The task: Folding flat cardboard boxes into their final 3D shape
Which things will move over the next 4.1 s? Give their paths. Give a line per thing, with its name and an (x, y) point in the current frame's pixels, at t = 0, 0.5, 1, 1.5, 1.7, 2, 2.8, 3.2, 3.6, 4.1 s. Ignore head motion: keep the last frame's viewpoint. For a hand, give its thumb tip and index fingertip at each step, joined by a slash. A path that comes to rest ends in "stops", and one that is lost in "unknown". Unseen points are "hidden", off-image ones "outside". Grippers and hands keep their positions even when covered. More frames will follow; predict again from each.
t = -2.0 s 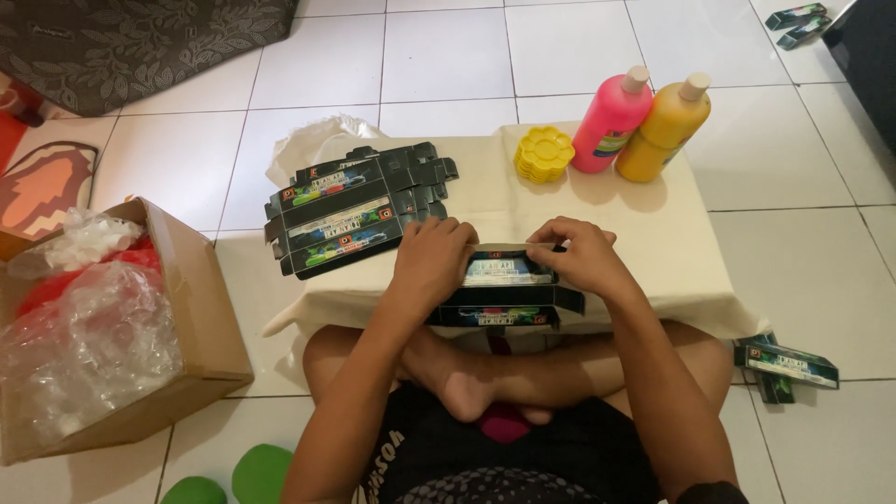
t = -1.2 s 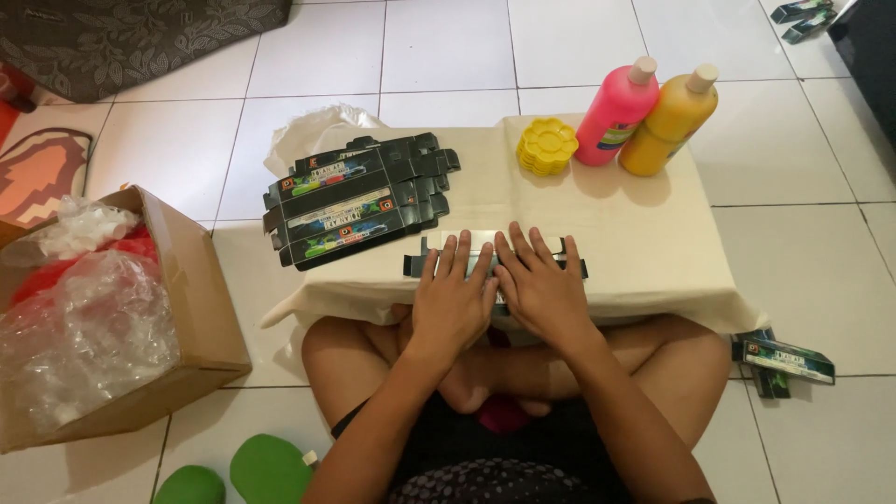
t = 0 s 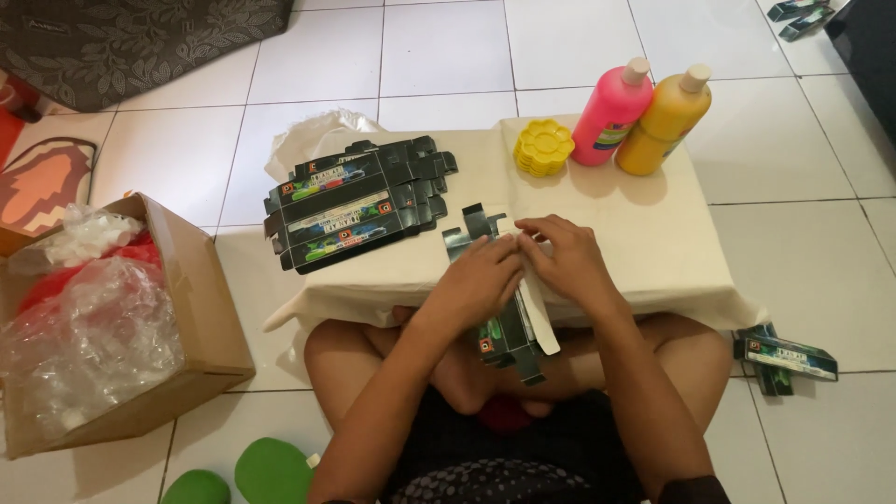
black printed cardboard carton: (501, 297) (492, 287) stops
left hand: (525, 277)/(518, 267) (485, 263)/(493, 262) (484, 264)/(495, 258) (484, 264)/(498, 257) (482, 265)/(498, 256) (485, 263)/(498, 253) (486, 261)/(501, 250) (486, 261)/(500, 252) (488, 266)/(499, 257) (489, 271)/(494, 236)
right hand: (518, 236)/(517, 226) (504, 240)/(506, 223) (504, 239)/(502, 226) (503, 242)/(506, 225) (505, 246)/(506, 227) (509, 324)/(507, 254) (519, 328)/(507, 266) (531, 329)/(510, 269) (515, 239)/(516, 216) (509, 237)/(513, 228)

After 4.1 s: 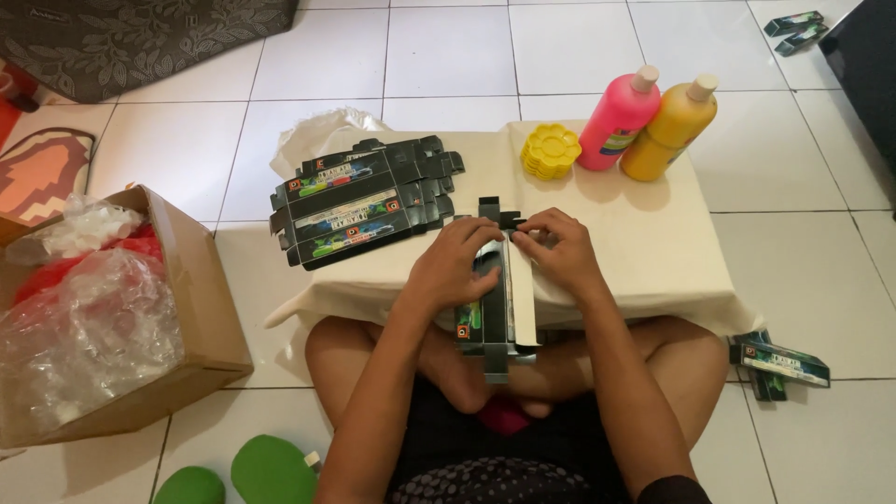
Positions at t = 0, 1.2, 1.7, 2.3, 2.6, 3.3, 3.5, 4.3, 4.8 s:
left hand: (494, 273)/(500, 238) (500, 260)/(504, 229) (502, 261)/(506, 223) (503, 261)/(514, 232) (503, 262)/(511, 232) (501, 262)/(509, 227) (500, 257)/(507, 222) (500, 258)/(511, 227) (499, 258)/(509, 228)
right hand: (515, 239)/(518, 230) (536, 244)/(525, 224) (521, 246)/(529, 209) (523, 238)/(522, 227) (520, 238)/(517, 234) (527, 262)/(524, 244) (540, 369)/(525, 309) (540, 334)/(530, 328) (536, 282)/(533, 276)

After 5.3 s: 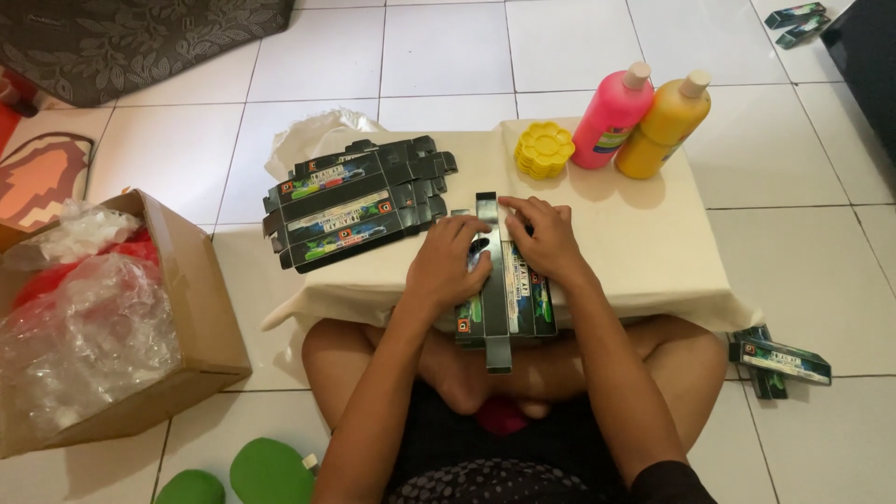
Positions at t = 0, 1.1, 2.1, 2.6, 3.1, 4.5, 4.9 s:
right hand: (506, 218)/(499, 202) (506, 229)/(500, 230) (498, 245)/(502, 239) (493, 249)/(498, 235) (500, 248)/(498, 237) (488, 245)/(490, 230) (486, 256)/(490, 226)

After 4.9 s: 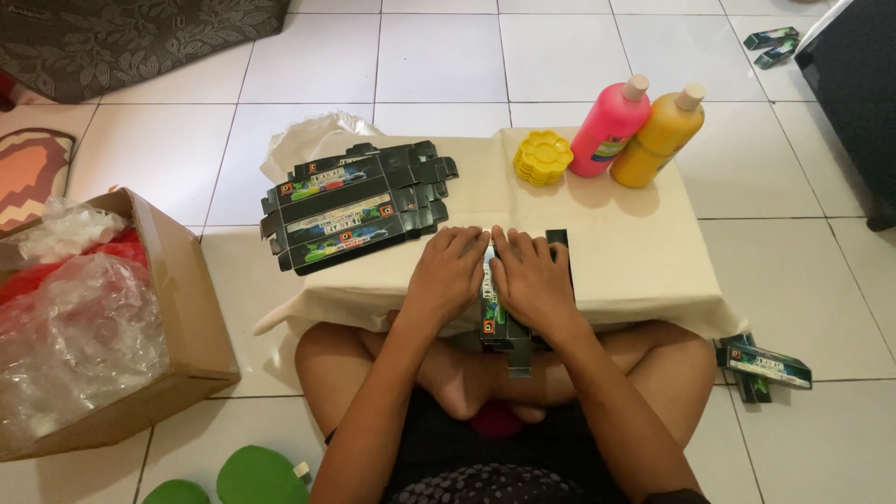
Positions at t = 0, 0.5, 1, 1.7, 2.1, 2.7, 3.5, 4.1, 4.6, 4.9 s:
black printed cardboard carton: (518, 294) (517, 297) (505, 261) (500, 200) (494, 196) (505, 188) (506, 163) (502, 175) (501, 186) (500, 191)
left hand: (482, 256)/(490, 232) (495, 282)/(485, 236) (487, 218)/(494, 207) (500, 147)/(492, 152) (493, 147)/(490, 158) (479, 147)/(482, 154) (476, 114)/(478, 115) (483, 130)/(482, 130) (474, 136)/(474, 136) (465, 160)/(474, 152)
right hand: (490, 259)/(494, 230) (500, 258)/(506, 233) (511, 222)/(515, 183) (518, 166)/(511, 160) (513, 166)/(510, 154) (530, 160)/(531, 156) (545, 141)/(550, 141) (534, 147)/(539, 145) (541, 175)/(527, 156) (542, 181)/(528, 159)

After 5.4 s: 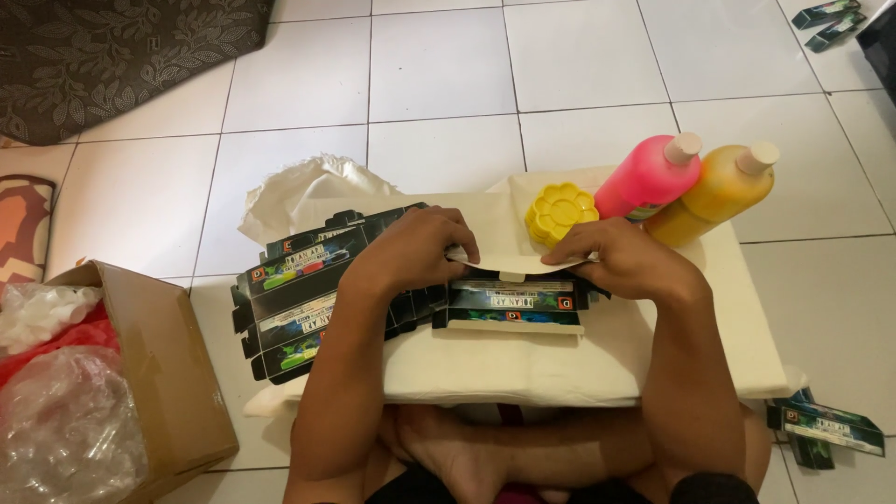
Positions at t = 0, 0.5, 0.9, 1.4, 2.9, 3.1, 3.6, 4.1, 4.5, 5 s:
black printed cardboard carton: (512, 294) (510, 300) (513, 283) (488, 212) (515, 253) (491, 222) (465, 196) (508, 294) (502, 309) (490, 313)
left hand: (463, 272)/(469, 267) (445, 285)/(472, 264) (443, 256)/(479, 238) (335, 174)/(324, 122) (532, 241)/(508, 190) (504, 203)/(472, 173) (469, 173)/(409, 136) (492, 272)/(486, 246) (492, 297)/(488, 276) (488, 284)/(488, 280)
right hand: (576, 269)/(545, 263) (585, 285)/(567, 271) (589, 256)/(586, 253) (571, 226)/(591, 218) (551, 210)/(554, 206) (511, 254)/(514, 245) (507, 267)/(531, 283) (566, 297)/(599, 299) (546, 287)/(540, 281) (509, 309)/(497, 273)

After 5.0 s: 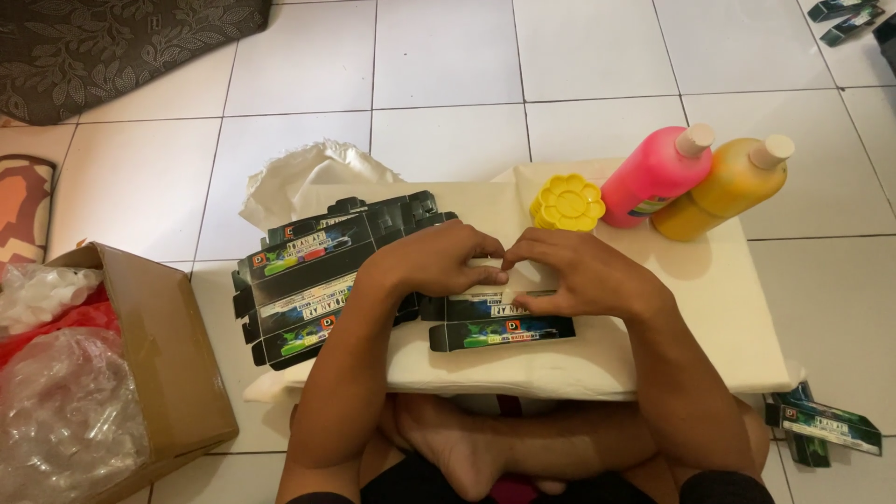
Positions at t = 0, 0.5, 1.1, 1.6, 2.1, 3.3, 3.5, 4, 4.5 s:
black printed cardboard carton: (501, 305) (497, 304) (505, 301) (510, 309) (513, 311) (524, 331) (523, 325) stops
left hand: (500, 275)/(500, 272) (496, 265)/(502, 270) (496, 294)/(498, 274) (491, 298)/(495, 280) (497, 298)/(498, 288) (509, 363)/(514, 325) (540, 382)/(517, 331) (543, 382)/(527, 332) (528, 380)/(523, 336)
right hand: (520, 302)/(509, 265) (522, 304)/(510, 262) (528, 294)/(522, 274) (534, 292)/(532, 285) (539, 298)/(533, 293) (542, 358)/(535, 328) (539, 372)/(534, 328) (543, 373)/(536, 331) (525, 371)/(524, 331)

